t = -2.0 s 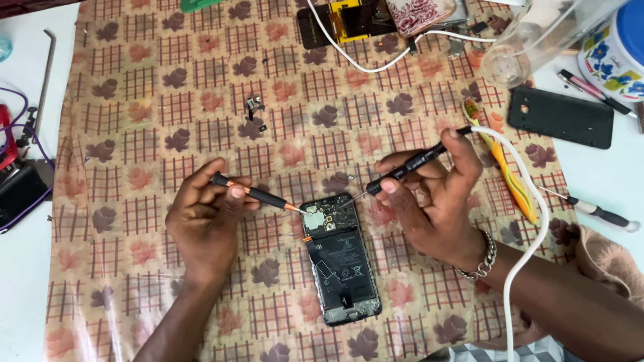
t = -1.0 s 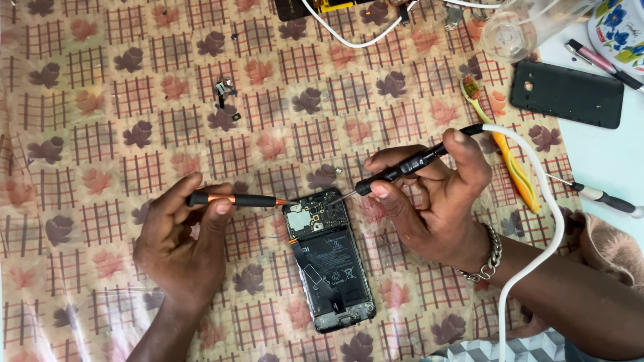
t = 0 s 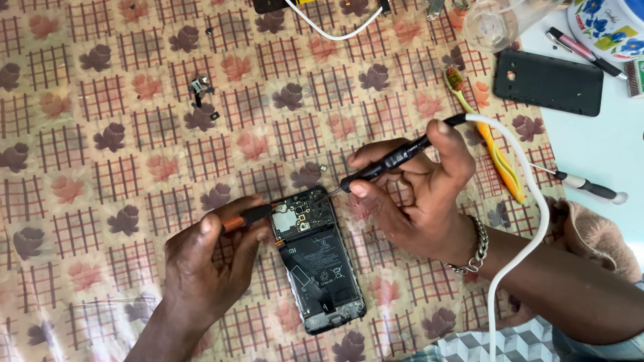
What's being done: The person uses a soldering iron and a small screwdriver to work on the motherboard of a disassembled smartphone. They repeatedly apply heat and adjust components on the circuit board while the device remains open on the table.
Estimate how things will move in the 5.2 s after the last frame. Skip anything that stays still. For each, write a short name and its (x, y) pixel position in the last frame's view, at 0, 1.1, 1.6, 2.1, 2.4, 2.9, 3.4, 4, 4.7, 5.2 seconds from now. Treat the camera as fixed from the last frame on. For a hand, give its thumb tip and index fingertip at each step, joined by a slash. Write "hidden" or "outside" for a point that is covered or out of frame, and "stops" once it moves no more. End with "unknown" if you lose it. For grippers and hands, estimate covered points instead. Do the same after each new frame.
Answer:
orange and black screwdriver: (248, 216) (244, 218) (241, 218) (235, 216) (239, 215) (242, 216) (213, 216) (120, 204) (130, 202) (228, 222)
black soldering iron with white cord: (394, 159) (395, 142) (402, 135) (401, 134) (401, 136) (400, 135) (406, 139) (401, 116) (396, 114) (389, 124)
left hand: (258, 230)/(213, 216) (258, 234)/(195, 215) (251, 226)/(190, 208) (243, 219)/(187, 201) (244, 219)/(191, 202) (251, 226)/(195, 210) (227, 215)/(148, 189) (101, 128)/outside (209, 189)/(176, 170) (245, 221)/(229, 203)
right hand: (360, 180)/(424, 128) (367, 172)/(437, 102) (372, 162)/(443, 96) (370, 162)/(440, 97) (369, 163)/(439, 94) (370, 162)/(441, 98) (372, 166)/(441, 107) (385, 129)/(451, 46) (387, 124)/(438, 58) (378, 145)/(419, 74)

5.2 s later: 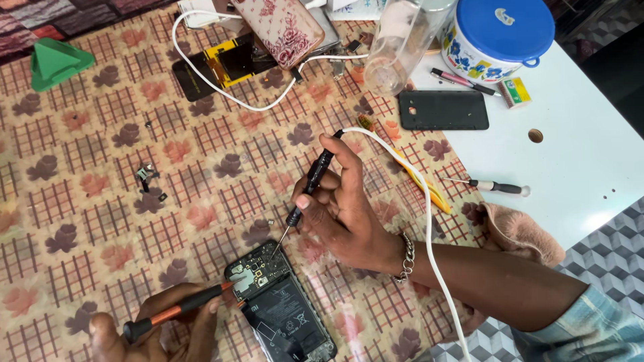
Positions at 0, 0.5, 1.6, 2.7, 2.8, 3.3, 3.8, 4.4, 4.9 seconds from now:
orange and black screwdriver: (183, 306) (173, 303) (178, 298) (192, 304) (193, 303) (191, 307) (129, 309) (147, 320) (172, 313)
black soldering iron with white cord: (310, 185) (307, 200) (315, 229) (308, 234) (309, 234) (306, 235) (322, 175) (313, 195) (308, 200)
left hand: (201, 299)/(182, 286) (204, 300)/(96, 307) (200, 291)/(117, 299) (204, 299)/(152, 329) (202, 298)/(145, 320) (206, 296)/(149, 312) (138, 300)/(100, 300) (187, 303)/(46, 346) (203, 299)/(101, 320)
right hand: (304, 204)/(324, 140) (299, 226)/(317, 168) (293, 251)/(329, 211) (289, 258)/(320, 216) (289, 257)/(322, 217) (285, 257)/(315, 223) (324, 181)/(349, 120) (301, 221)/(343, 152) (297, 226)/(337, 161)

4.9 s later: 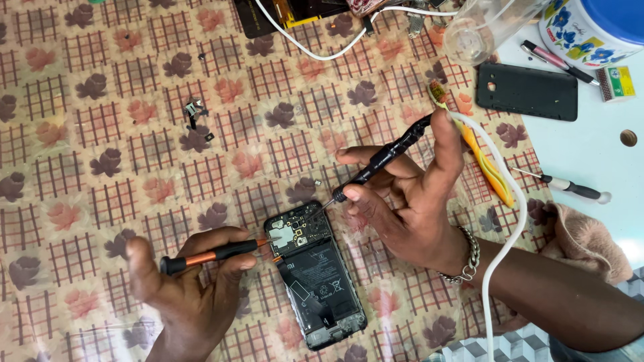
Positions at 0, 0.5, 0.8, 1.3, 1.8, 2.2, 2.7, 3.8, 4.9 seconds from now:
orange and black screwdriver: (217, 253) (225, 256) stops
black soldering iron with white cord: (380, 160) (376, 165) (380, 169) (380, 171) (380, 171) (379, 172) (382, 167) (400, 153) (396, 161)
left hand: (245, 244)/(151, 247) (253, 258)/(167, 246) (256, 270)/(167, 259) (259, 277)/(178, 262) (255, 265)/(171, 251) (251, 264)/(173, 249) (250, 261)/(175, 247) (255, 270)/(170, 247) (255, 266)/(172, 237)
right hand: (356, 187)/(435, 117) (354, 192)/(425, 123) (360, 192)/(418, 124) (360, 193)/(410, 126) (359, 190)/(408, 125) (357, 191)/(404, 127) (360, 180)/(413, 110) (386, 168)/(431, 98) (383, 181)/(420, 114)

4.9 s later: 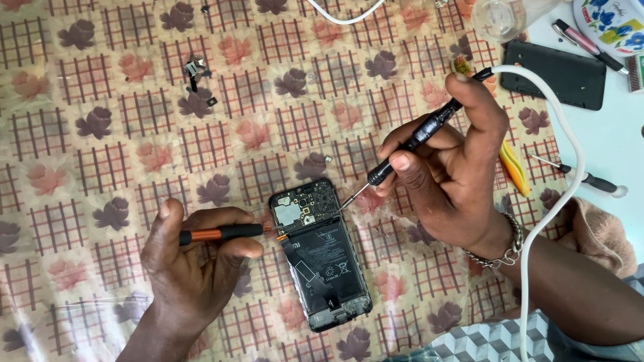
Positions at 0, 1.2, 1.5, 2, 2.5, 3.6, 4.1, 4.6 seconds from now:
left hand: (256, 242)/(172, 204) (256, 246)/(174, 203) (254, 243)/(174, 205) (254, 238)/(178, 200) (261, 242)/(204, 203) (263, 236)/(229, 195) stops
right hand: (401, 158)/(452, 85) (406, 146)/(462, 87) (406, 148)/(460, 81) (404, 144)/(467, 83) (404, 151)/(464, 85) (406, 150)/(466, 89) (400, 152)/(458, 90) (396, 151)/(449, 86)

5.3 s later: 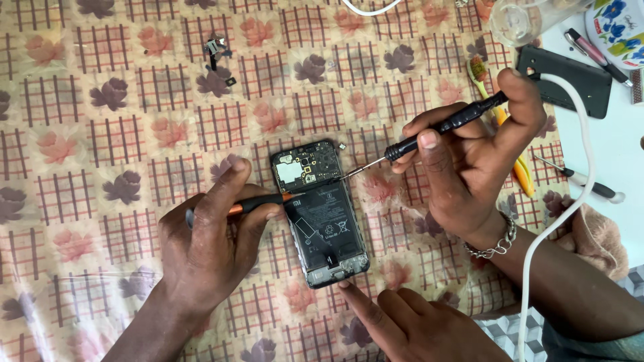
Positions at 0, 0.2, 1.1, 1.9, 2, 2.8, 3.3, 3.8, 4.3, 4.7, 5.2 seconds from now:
orange and black screwdriver: (243, 206) (241, 204) (222, 166) (232, 168) (237, 168) (235, 165) (232, 165) (234, 170) stops
black soldering iron with white cord: (443, 128) (443, 124) (437, 81) (420, 84) (425, 80) (453, 76) (444, 83) (441, 79) (442, 76) (441, 80) (437, 80)
left hand: (275, 204)/(241, 164) (272, 201)/(238, 161) (235, 163)/(66, 111) (252, 156)/(91, 120) (253, 161)/(95, 121) (262, 164)/(130, 105) (256, 168)/(135, 107) (261, 161)/(136, 97) (263, 166)/(143, 106) (266, 164)/(150, 103) (263, 166)/(154, 105)
right hand: (428, 133)/(496, 79) (427, 129)/(499, 78) (431, 90)/(536, 11) (414, 90)/(474, 35) (413, 93)/(454, 65) (439, 82)/(474, 37) (432, 89)/(448, 57) (428, 88)/(445, 48) (430, 85)/(449, 41) (429, 88)/(449, 44) (427, 90)/(446, 48)

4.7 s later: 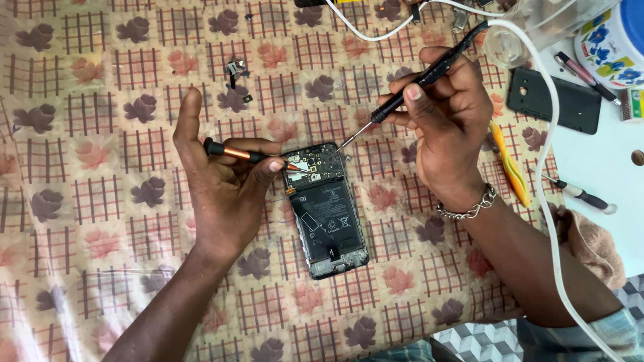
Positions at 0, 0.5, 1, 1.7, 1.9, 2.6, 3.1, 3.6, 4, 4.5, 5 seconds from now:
orange and black screwdriver: (254, 157) (251, 157) (252, 157) (254, 153) (254, 154) (255, 156) (255, 157) (255, 156) (248, 157) (235, 148) (240, 150)
left hand: (278, 153)/(192, 97) (276, 154)/(194, 99) (279, 160)/(199, 95) (278, 155)/(204, 92) (279, 156)/(203, 93) (274, 158)/(199, 96) (274, 160)/(201, 98) (275, 160)/(202, 97) (263, 154)/(169, 102) (234, 141)/(155, 98) (258, 153)/(148, 99)

